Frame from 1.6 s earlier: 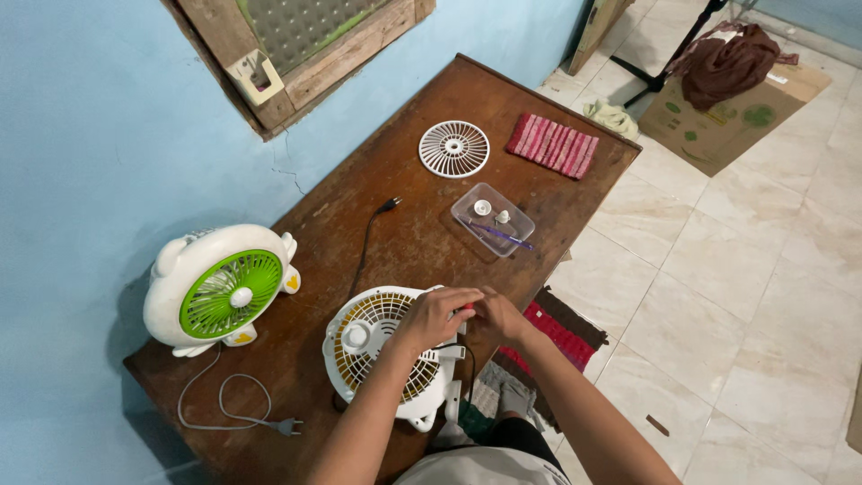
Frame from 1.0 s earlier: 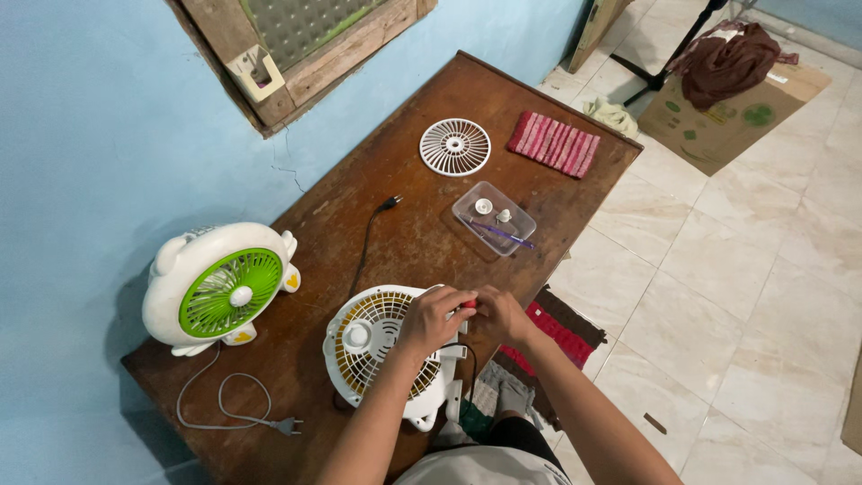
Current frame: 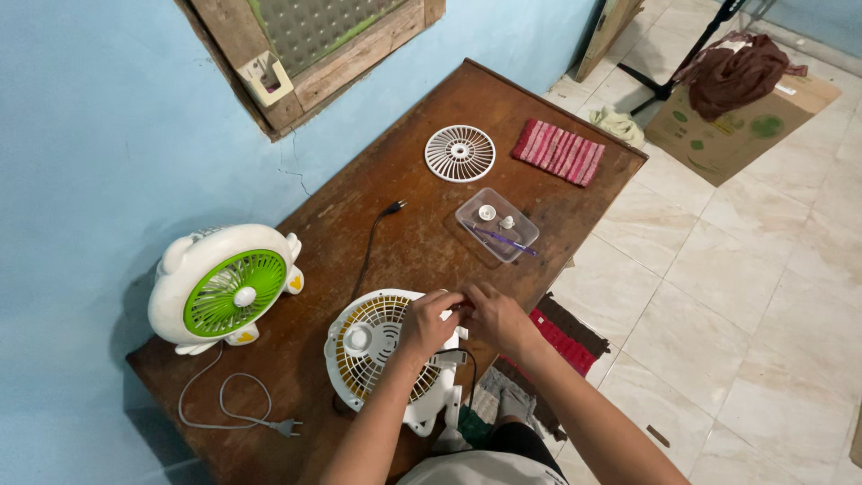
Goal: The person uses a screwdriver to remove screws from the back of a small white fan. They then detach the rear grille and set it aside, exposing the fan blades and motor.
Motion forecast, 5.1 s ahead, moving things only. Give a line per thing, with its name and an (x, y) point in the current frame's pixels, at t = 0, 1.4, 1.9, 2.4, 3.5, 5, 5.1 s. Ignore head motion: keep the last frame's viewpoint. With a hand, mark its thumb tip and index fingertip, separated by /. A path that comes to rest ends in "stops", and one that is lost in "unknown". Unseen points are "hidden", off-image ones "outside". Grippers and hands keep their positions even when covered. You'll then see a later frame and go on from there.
red and black screwdriver: (458, 309) (460, 307) (456, 306) (459, 304) (459, 314) (497, 327) (500, 336)
left hand: (463, 310)/(463, 298) (474, 321)/(467, 310) (470, 318)/(465, 309) (474, 318)/(467, 308) (476, 329)/(466, 316) (459, 423)/(441, 411) (455, 423)/(439, 411)
right hand: (464, 319)/(464, 293) (467, 312)/(453, 299) (473, 307)/(463, 303) (465, 314)/(465, 305) (475, 328)/(467, 321) (525, 318)/(525, 315) (529, 329)/(527, 325)

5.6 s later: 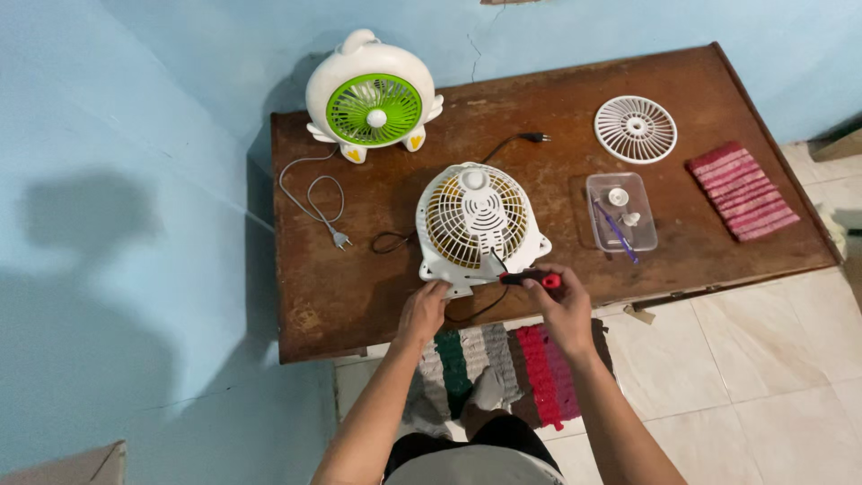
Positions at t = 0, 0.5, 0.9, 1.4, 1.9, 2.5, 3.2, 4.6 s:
red and black screwdriver: (525, 279) (489, 270) (463, 270) (452, 269) (438, 276) stops
left hand: (445, 302)/(450, 287) (448, 297)/(453, 284) (452, 295)/(452, 285) (448, 291)/(448, 283) stops
right hand: (530, 285)/(537, 271) (483, 277)/(491, 262) (451, 278)/(472, 270) (458, 281)/(456, 271) (456, 289)/(451, 279) (461, 282)/(461, 271) (462, 287)/(450, 272) (454, 288)/(457, 270)

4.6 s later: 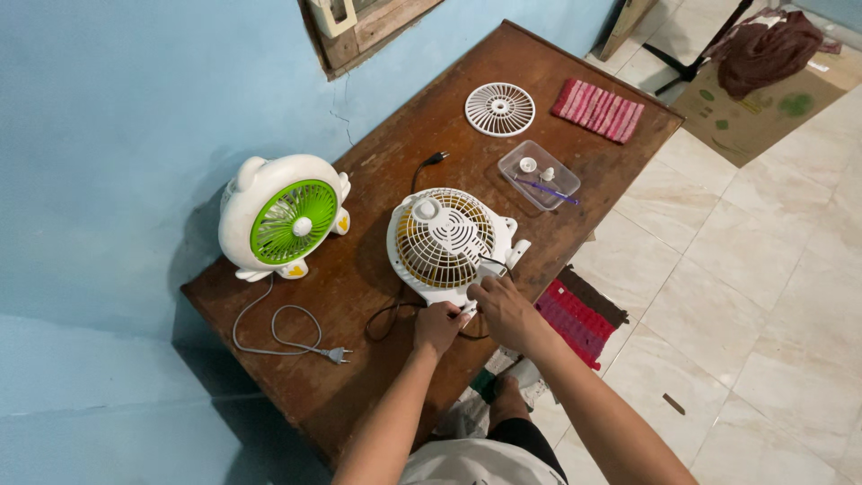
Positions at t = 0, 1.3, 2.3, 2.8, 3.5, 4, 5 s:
red and black screwdriver: (465, 310) (470, 303) (469, 304) hidden hidden hidden (494, 299)
left hand: (469, 315)/(460, 314) (483, 313)/(479, 302) (481, 313)/(482, 304) (479, 313)/(480, 306) (484, 313)/(484, 302) (482, 312)/(478, 304) (497, 308)/(493, 294)

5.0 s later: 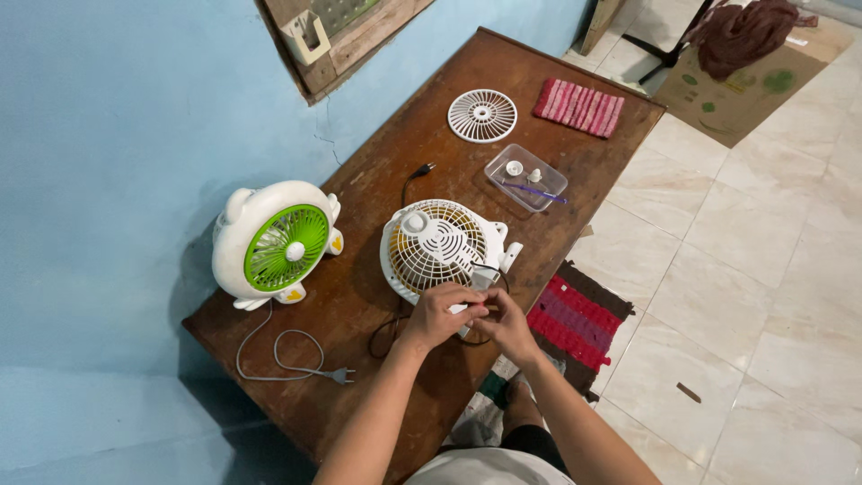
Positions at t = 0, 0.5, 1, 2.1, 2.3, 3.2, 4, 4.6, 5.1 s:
left hand: (484, 314)/(478, 300) (475, 311)/(480, 296) (473, 310)/(480, 296) (485, 307)/(492, 296) (486, 300)/(485, 290) (482, 315)/(492, 300) (489, 308)/(488, 292) (492, 312)/(488, 297) (495, 315)/(498, 301)

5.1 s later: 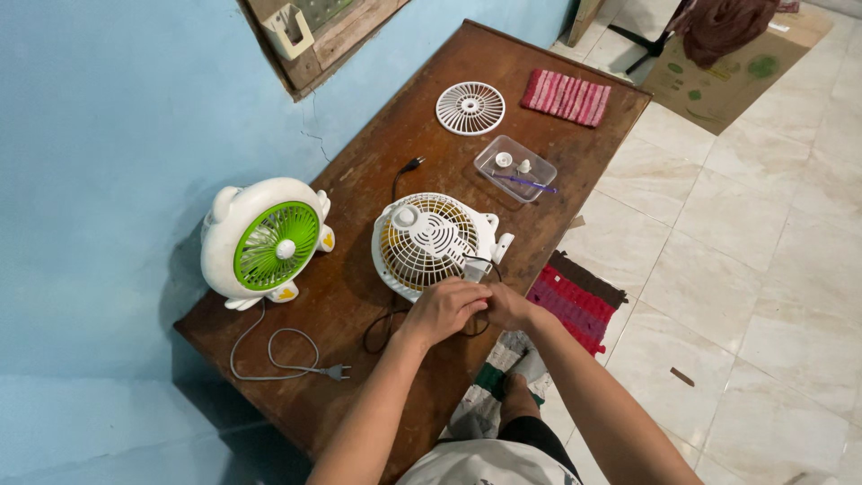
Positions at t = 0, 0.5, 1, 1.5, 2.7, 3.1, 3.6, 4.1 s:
red and black screwdriver: hidden hidden hidden (465, 294) (397, 363) (401, 364) (405, 371) (405, 371)
left hand: (484, 303)/(487, 289) (485, 298)/(484, 279) (481, 303)/(482, 283) (477, 293)/(462, 290) (421, 373)/(412, 383) (425, 372)/(410, 371) (467, 323)/(449, 318) (465, 321)/(451, 319)
right hand: (474, 313)/(468, 302) (478, 305)/(466, 293) (474, 317)/(461, 298) (467, 312)/(456, 302) (487, 338)/(480, 333) (466, 317)/(450, 309) (473, 319)/(454, 310) (468, 314)/(453, 309)

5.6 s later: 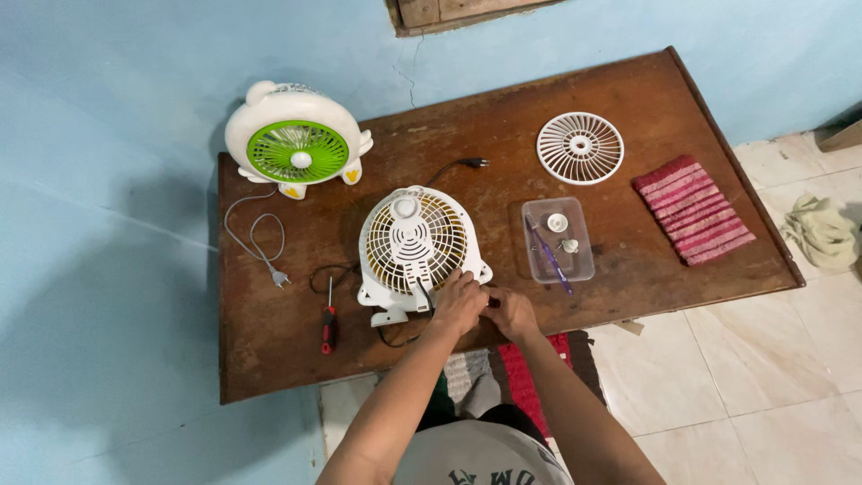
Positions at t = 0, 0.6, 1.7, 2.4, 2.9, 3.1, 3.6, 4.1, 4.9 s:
white fan body with rear grille and blades: (419, 249) (417, 246) (410, 258) (390, 230) (381, 218) (371, 212) (332, 210) (323, 241) (316, 249)
yellow fan housing: hidden hidden hidden (449, 257) (448, 235) (444, 234) (416, 226) stops
left hand: (473, 311)/(477, 300) (470, 307)/(478, 295) (445, 330)/(455, 324) (444, 283)/(451, 267) (440, 252)/(439, 235) (432, 244)/(428, 225) (371, 226)/(367, 207) (312, 248)/(304, 230) (251, 301)/(251, 286)
right hand: (480, 309)/(482, 287) (479, 307)/(483, 290) (473, 283)/(467, 277) (468, 271)/(453, 266) (467, 264)/(462, 252) (471, 263)/(466, 253) (487, 247)/(477, 241) (430, 268)/(436, 250) (393, 288)/(388, 281)

